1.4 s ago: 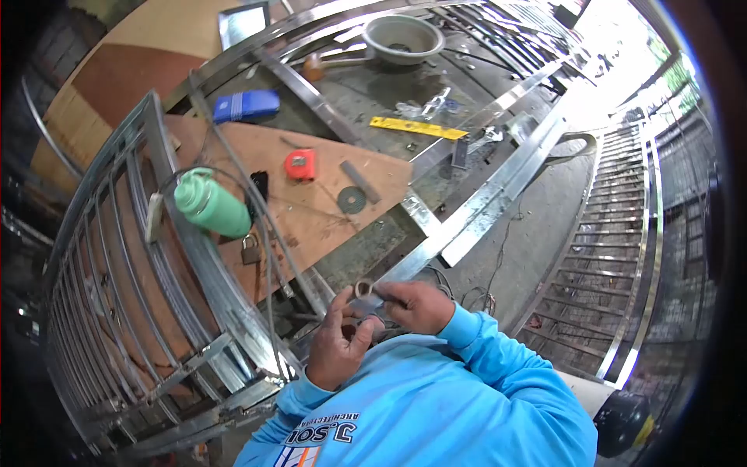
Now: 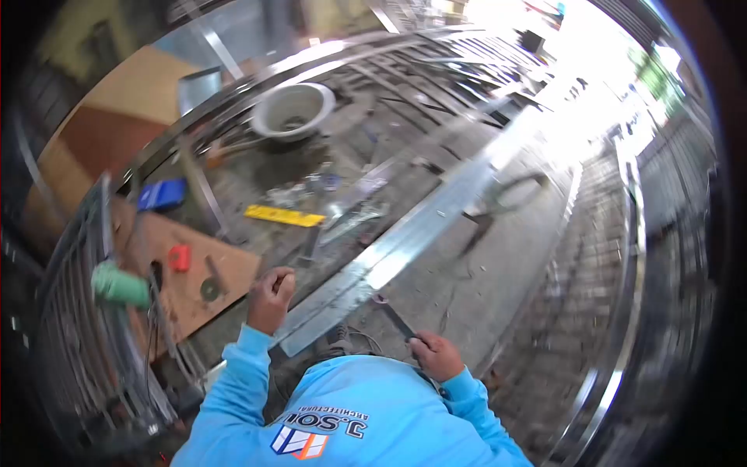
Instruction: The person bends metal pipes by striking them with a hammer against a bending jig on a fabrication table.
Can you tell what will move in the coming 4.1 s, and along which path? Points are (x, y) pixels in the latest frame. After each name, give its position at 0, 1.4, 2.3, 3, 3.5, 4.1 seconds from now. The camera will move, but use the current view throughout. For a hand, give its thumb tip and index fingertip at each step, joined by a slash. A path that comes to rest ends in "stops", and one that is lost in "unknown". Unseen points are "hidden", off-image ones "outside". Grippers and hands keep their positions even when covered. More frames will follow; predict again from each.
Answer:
flat steel bar with ring end: (397, 319) (226, 260) (207, 259) (276, 270) hidden hidden
white extension socket with cord: hidden (157, 158) (188, 190) (188, 190) hidden hidden
left hand: (300, 280)/(300, 276) (160, 217)/(159, 215) (202, 269)/(201, 271) (345, 252)/(341, 254) (501, 271)/(493, 268) (594, 191)/(590, 189)
right hand: (414, 343)/(414, 344) (281, 279)/(287, 283) (259, 295)/(249, 279) (441, 303)/(441, 291) (580, 292)/(579, 291) (578, 280)/(577, 286)

